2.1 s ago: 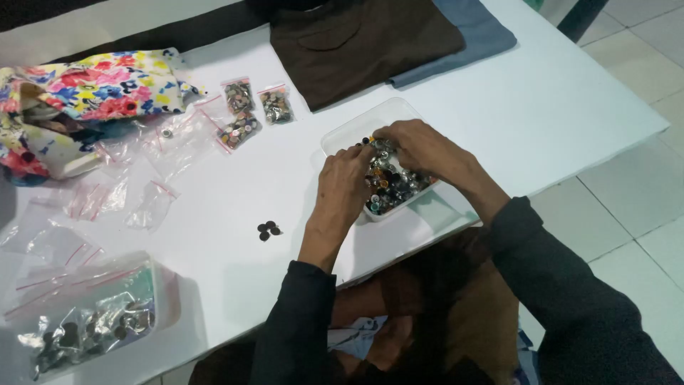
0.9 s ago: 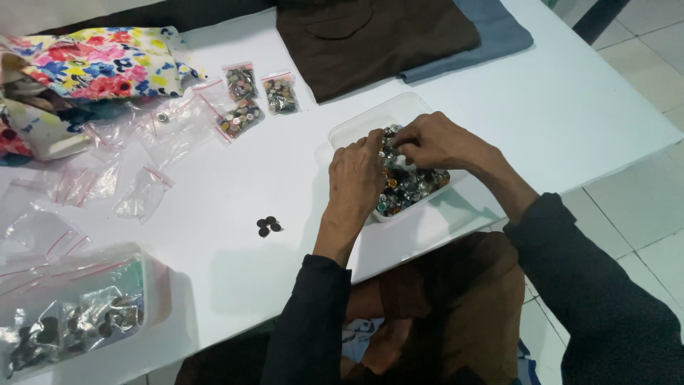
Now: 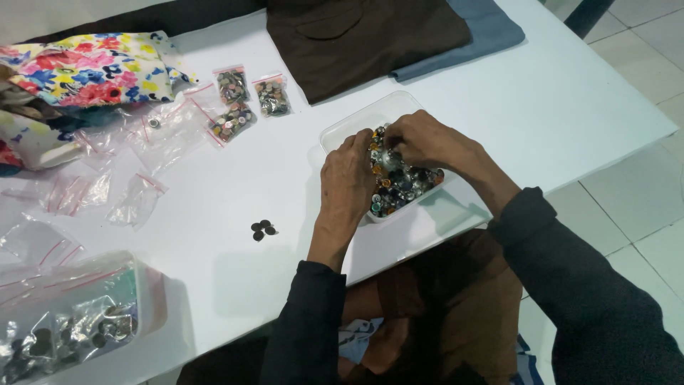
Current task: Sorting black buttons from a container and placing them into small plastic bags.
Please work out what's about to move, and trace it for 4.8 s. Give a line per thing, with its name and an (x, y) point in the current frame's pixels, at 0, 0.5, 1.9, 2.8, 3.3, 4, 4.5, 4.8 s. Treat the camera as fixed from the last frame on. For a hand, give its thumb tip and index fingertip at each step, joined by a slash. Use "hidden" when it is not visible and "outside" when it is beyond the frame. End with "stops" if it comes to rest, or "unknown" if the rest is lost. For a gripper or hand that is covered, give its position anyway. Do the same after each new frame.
left hand: (362, 157)/(371, 137) (360, 158)/(370, 136) (359, 167)/(372, 133) (359, 169)/(370, 129) (380, 163)/(379, 143) (368, 162)/(377, 146) (377, 163)/(383, 151) (375, 167)/(382, 159)
right hand: (395, 145)/(387, 145) (392, 159)/(386, 157) (407, 163)/(408, 161) (412, 161)/(408, 159) (384, 146)/(388, 157) (396, 156)/(392, 155) (390, 154)/(376, 154) (392, 161)/(382, 152)

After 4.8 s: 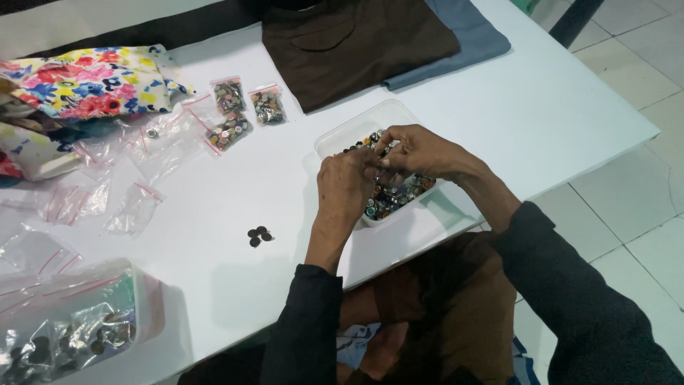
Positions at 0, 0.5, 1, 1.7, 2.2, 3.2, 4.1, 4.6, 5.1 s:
left hand: (368, 172)/(375, 164) (366, 166)/(374, 160) (365, 166)/(373, 161) (363, 162)/(371, 156) (361, 156)/(369, 148) (361, 156)/(366, 152) (363, 160)/(369, 154) stops
right hand: (384, 166)/(375, 157) (384, 164)/(382, 160) (385, 164)/(386, 165) (379, 152)/(369, 142) (388, 151)/(366, 146) (392, 147)/(373, 151) (389, 134)/(375, 132) (394, 134)/(388, 131) (398, 150)/(387, 150)

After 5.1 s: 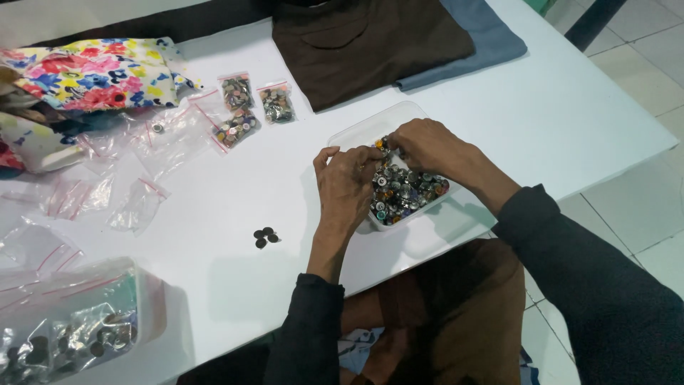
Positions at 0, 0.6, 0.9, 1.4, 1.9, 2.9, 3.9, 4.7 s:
round black button: hidden hidden hidden hidden hidden (389, 154) (275, 249) (278, 246)
left hand: (375, 164)/(382, 156) (376, 164)/(383, 158) (376, 163)/(383, 158) (375, 165)/(382, 160) (375, 166)/(382, 160) (376, 154)/(380, 151) (247, 261)/(252, 254) (248, 258)/(237, 244)
right hand: (410, 152)/(398, 152) (396, 153)/(386, 155) (396, 154)/(382, 156) (402, 160)/(400, 159) (403, 152)/(397, 153) (390, 155)/(385, 143) (266, 255)/(262, 250) (269, 251)/(271, 237)

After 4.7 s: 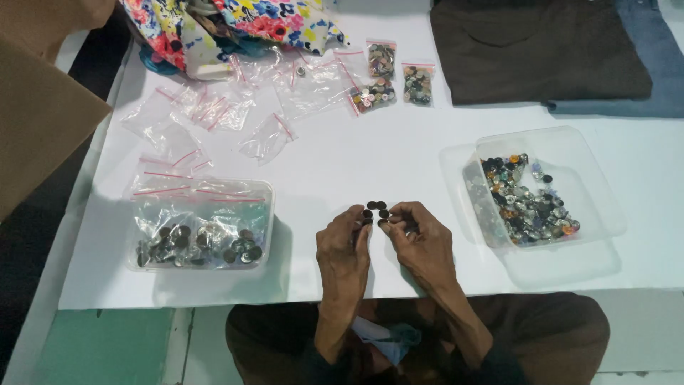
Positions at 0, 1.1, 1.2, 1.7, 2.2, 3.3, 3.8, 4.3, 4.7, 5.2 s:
left hand: (367, 225)/(362, 209) (374, 234)/(363, 212) (382, 235)/(371, 214) (513, 220)/(520, 210) (500, 198)/(507, 173) (534, 185)/(537, 166) (526, 180)/(537, 170) stops
right hand: (385, 226)/(391, 213) (392, 225)/(398, 213) (399, 226)/(405, 213) (561, 241)/(566, 239) (535, 171)/(527, 161) (560, 174)/(548, 164) (540, 179)/(533, 172) (562, 156)/(552, 152) (561, 188)/(545, 180) (545, 178)/(534, 174)

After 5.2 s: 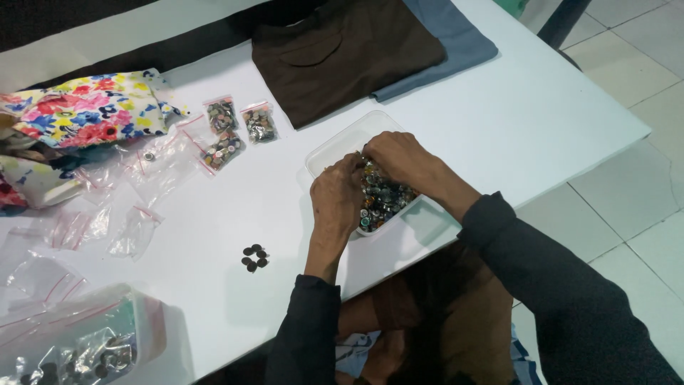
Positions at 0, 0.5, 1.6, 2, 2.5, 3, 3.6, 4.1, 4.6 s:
round black button: hidden hidden hidden hidden hidden (370, 163) (354, 165) (260, 287) (248, 279)
left hand: (355, 173)/(360, 163) (357, 175)/(360, 166) (353, 175)/(360, 165) (355, 174)/(360, 164) (355, 174)/(361, 166) (359, 175)/(361, 166) (351, 164)/(355, 158) (245, 293)/(240, 294) (244, 288)/(233, 278)
right hand: (383, 162)/(375, 162) (375, 156)/(369, 156) (398, 156)/(385, 155) (393, 166)/(391, 164) (389, 156)/(383, 162) (379, 164)/(371, 163) (363, 161)/(355, 153) (276, 277)/(264, 280) (261, 274)/(255, 262)

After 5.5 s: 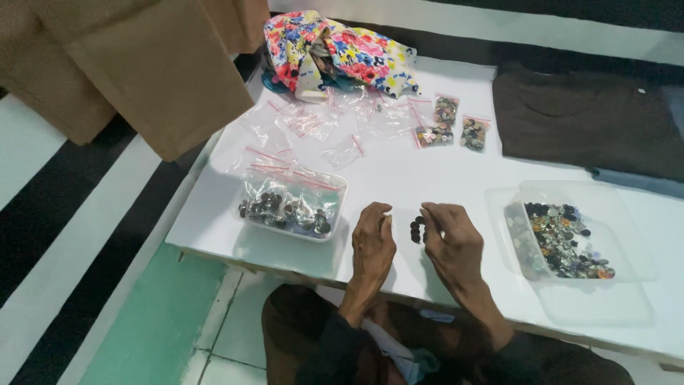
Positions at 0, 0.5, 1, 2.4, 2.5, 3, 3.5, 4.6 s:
small clear zip bag: (344, 151) (344, 151) (342, 158) (428, 192) (430, 194) (429, 192) (435, 190) (439, 194)
left hand: (387, 217)/(390, 207) (372, 197)/(358, 170) (362, 188)/(357, 168) (405, 199)/(407, 199) (417, 206)/(414, 203) (445, 202)/(438, 207) (452, 204)/(454, 203) (444, 217)/(451, 211)
right hand: (424, 211)/(424, 206) (352, 161)/(340, 139) (360, 150)/(348, 144) (453, 186)/(450, 185) (454, 187)/(451, 186) (447, 205)/(442, 205) (452, 212)/(451, 199) (459, 211)/(470, 195)

